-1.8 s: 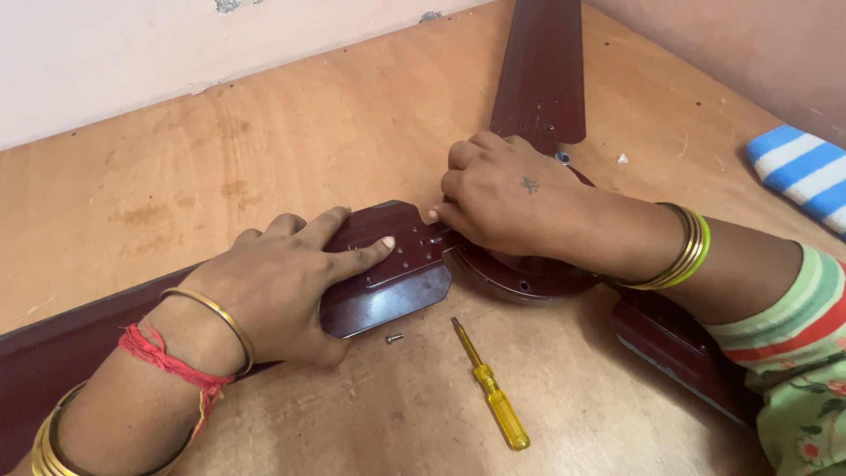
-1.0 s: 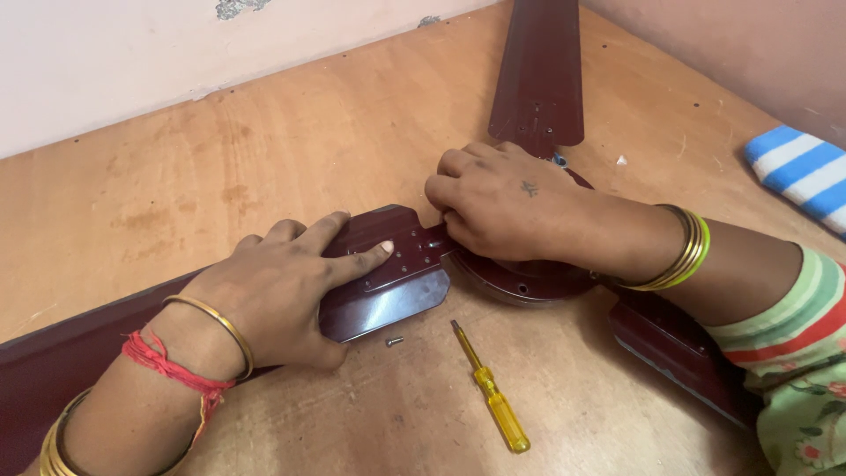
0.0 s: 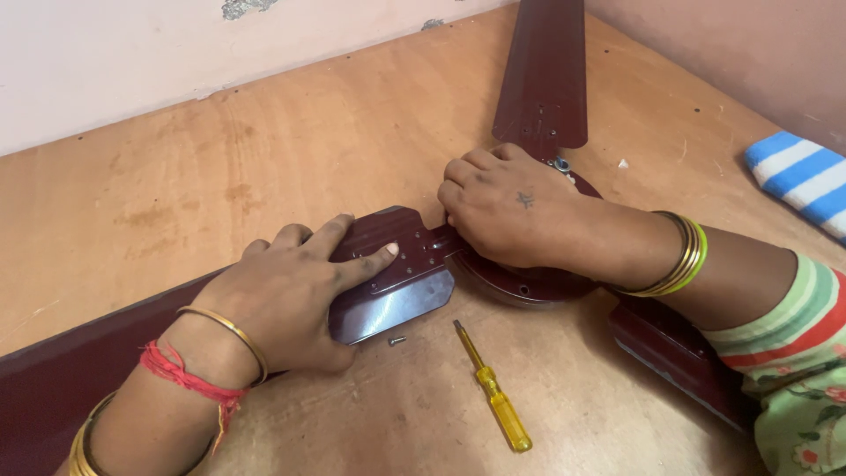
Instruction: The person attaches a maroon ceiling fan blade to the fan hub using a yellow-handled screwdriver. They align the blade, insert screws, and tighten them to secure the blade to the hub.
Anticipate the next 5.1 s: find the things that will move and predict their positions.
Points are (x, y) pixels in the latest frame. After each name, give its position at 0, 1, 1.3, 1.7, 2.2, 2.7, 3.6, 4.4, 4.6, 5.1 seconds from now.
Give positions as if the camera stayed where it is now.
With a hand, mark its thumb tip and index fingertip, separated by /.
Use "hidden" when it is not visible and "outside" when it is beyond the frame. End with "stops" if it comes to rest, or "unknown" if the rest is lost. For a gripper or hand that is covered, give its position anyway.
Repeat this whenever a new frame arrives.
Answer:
yellow-handled screwdriver: (494, 394) (506, 419) (500, 423) (491, 383) (468, 158) (470, 156) (466, 162) (464, 157) stops
maroon fan blade: (122, 338) (119, 348) (118, 349) (119, 349) (121, 350) stops
left hand: (346, 348)/(386, 256) (348, 343)/(385, 257) (345, 342)/(383, 260) (350, 346)/(386, 257) (364, 348)/(390, 258) (355, 348)/(385, 260) (362, 350)/(387, 258) (363, 351)/(392, 255) (360, 351)/(389, 257) (374, 352)/(392, 254)
right hand: (458, 221)/(463, 204) (510, 405)/(495, 411) (498, 410)/(477, 414) (492, 384)/(481, 376) (473, 163)/(466, 118) (473, 158)/(472, 114) (459, 173)/(454, 120) (463, 164)/(438, 108) (452, 160)/(443, 111) (461, 158)/(440, 97)

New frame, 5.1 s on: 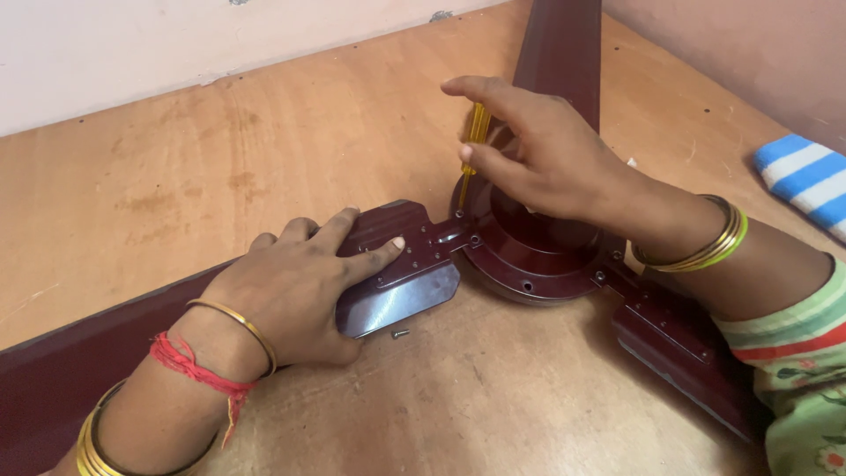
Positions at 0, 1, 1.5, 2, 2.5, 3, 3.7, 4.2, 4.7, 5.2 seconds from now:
maroon fan blade: (130, 336) (133, 333) (132, 336) (134, 335) (135, 333) (133, 335) (132, 335) (137, 330) (149, 330) (160, 341)
left hand: (377, 340)/(397, 244) (362, 335)/(395, 246) (366, 337)/(394, 246) (367, 336)/(395, 245) (367, 335)/(394, 243) (361, 331)/(396, 242) (360, 335)/(395, 240) (361, 332)/(395, 236) (367, 328)/(391, 239) (400, 329)/(394, 323)
right hand: (469, 149)/(450, 86) (456, 157)/(481, 113) (477, 138)/(446, 84) (465, 152)/(452, 110) (454, 161)/(484, 120) (473, 145)/(452, 87) (460, 146)/(453, 103) (458, 151)/(466, 105) (451, 165)/(456, 98) (448, 163)/(454, 95)

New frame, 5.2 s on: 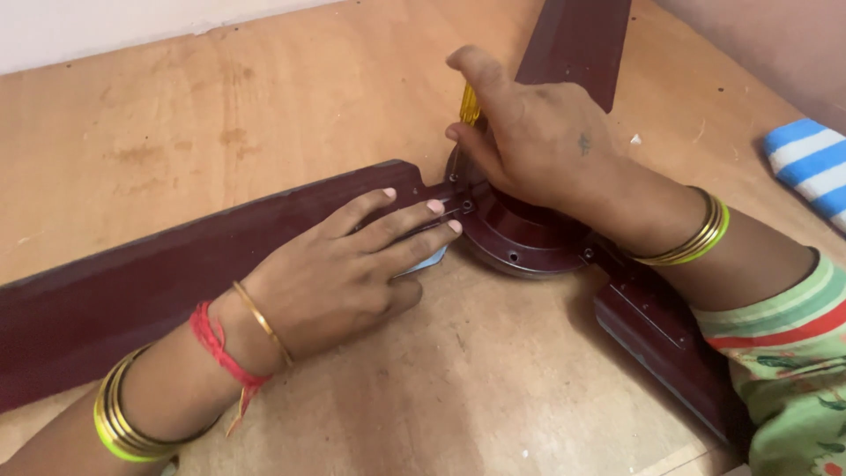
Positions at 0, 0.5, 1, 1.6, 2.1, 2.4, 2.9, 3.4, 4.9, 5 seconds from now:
yellow-handled screwdriver: (469, 112) (469, 107) (466, 100) (464, 96) (471, 88) (468, 96) (465, 103) (465, 102) (473, 172) (474, 173)
maroon fan blade: (148, 297) (147, 296) (150, 279) (150, 279) (154, 275) (157, 273) (156, 273) (157, 272) (164, 267) (165, 266)
left hand: (394, 297)/(388, 290) (379, 298)/(378, 294) (402, 306)/(395, 295) (407, 334)/(406, 295) (417, 284)/(409, 273) (420, 278)/(422, 262) (411, 258)/(374, 232) (398, 272)/(368, 197) (386, 278)/(362, 205) (385, 278)/(361, 205)
right hand: (451, 128)/(461, 53) (455, 123)/(463, 51) (452, 118)/(458, 41) (449, 116)/(458, 33) (456, 107)/(459, 15) (458, 114)/(452, 25) (456, 119)/(447, 40) (458, 119)/(449, 39) (484, 184)/(492, 159) (485, 184)/(500, 164)

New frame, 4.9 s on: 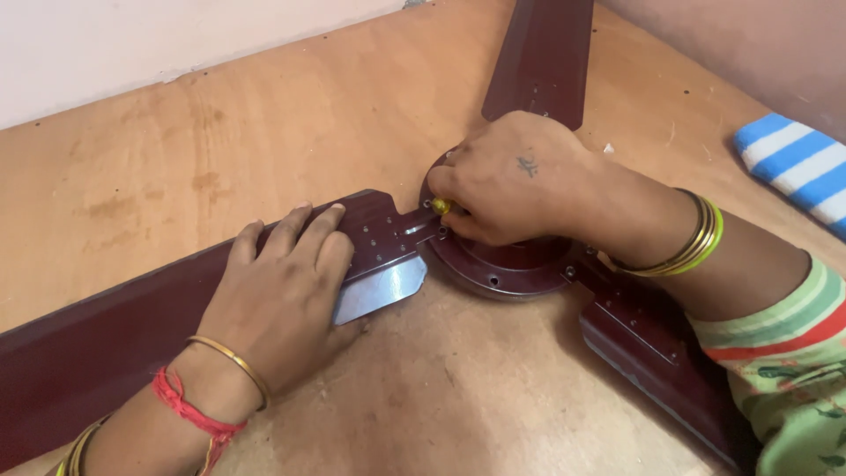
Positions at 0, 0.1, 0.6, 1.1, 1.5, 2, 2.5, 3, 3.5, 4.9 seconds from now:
yellow-handled screwdriver: (442, 208) (442, 209) (445, 216) (447, 220) stops
maroon fan blade: (132, 333) (133, 332) (134, 324) (129, 321) (125, 318) (121, 310) (121, 304) (122, 299) stops
left hand: (363, 321)/(333, 250) (362, 321)/(332, 250) (352, 323)/(331, 254) (342, 324)/(328, 250) (342, 326)/(326, 253) (341, 325)/(326, 250) stops
right hand: (453, 219)/(460, 193) (454, 219)/(468, 198) (460, 222)/(472, 204) (460, 227)/(474, 206) (457, 229)/(474, 208) stops

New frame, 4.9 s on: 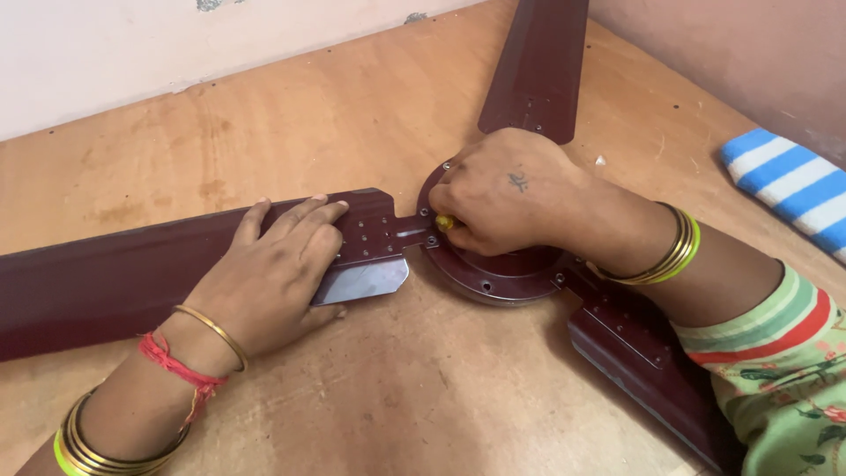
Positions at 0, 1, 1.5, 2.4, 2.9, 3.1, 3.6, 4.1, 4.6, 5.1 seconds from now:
yellow-handled screwdriver: (446, 222) (443, 225) (437, 227) (437, 226) (438, 227) (437, 227) (433, 221) (413, 169) (417, 154) (443, 170)
maroon fan blade: (128, 282) (113, 288) (110, 282) (109, 284) (107, 283) (105, 283) (103, 284) (98, 287) (118, 288) (132, 299)
small metal screw: hidden hidden (406, 232) hidden hidden hidden hidden (419, 241) (427, 245) (427, 245)
left hand: (339, 312)/(330, 245) (394, 236)/(414, 229) (402, 241)/(409, 211) (409, 245)/(417, 231) (409, 250)/(418, 238) (409, 252)/(419, 241) (411, 250)/(414, 239) (415, 249)/(403, 202) (410, 264)/(395, 203) (377, 312)/(356, 238)
right hand: (452, 229)/(473, 211) (443, 230)/(465, 215) (443, 232)/(462, 215) (443, 230)/(463, 214) (443, 232)/(461, 218) (444, 233)/(461, 219) (444, 232)/(452, 209) (410, 184)/(416, 166) (401, 171)/(403, 135) (434, 159)/(455, 125)

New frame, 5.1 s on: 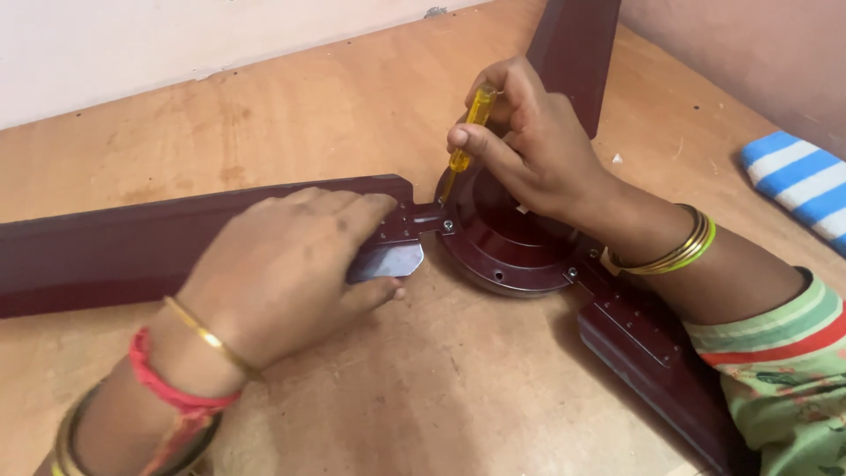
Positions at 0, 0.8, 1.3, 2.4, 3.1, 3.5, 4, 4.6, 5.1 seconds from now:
yellow-handled screwdriver: (467, 143) (473, 146) (459, 148) (460, 152) (459, 157) (453, 159) (451, 162) (465, 163) (451, 167)
maroon fan blade: (145, 254) (156, 252) (182, 251) (189, 241) stops
left hand: (392, 285)/(373, 210) (409, 299)/(409, 190) (381, 252)/(399, 190) (386, 246)/(387, 190) stops
right hand: (458, 130)/(481, 97) (462, 136)/(486, 98) (447, 147)/(471, 98) (445, 158)/(472, 100) (444, 169)/(468, 111) (446, 173)/(441, 116) (447, 172)/(438, 132) (435, 192)/(470, 129) (461, 156)/(417, 107)

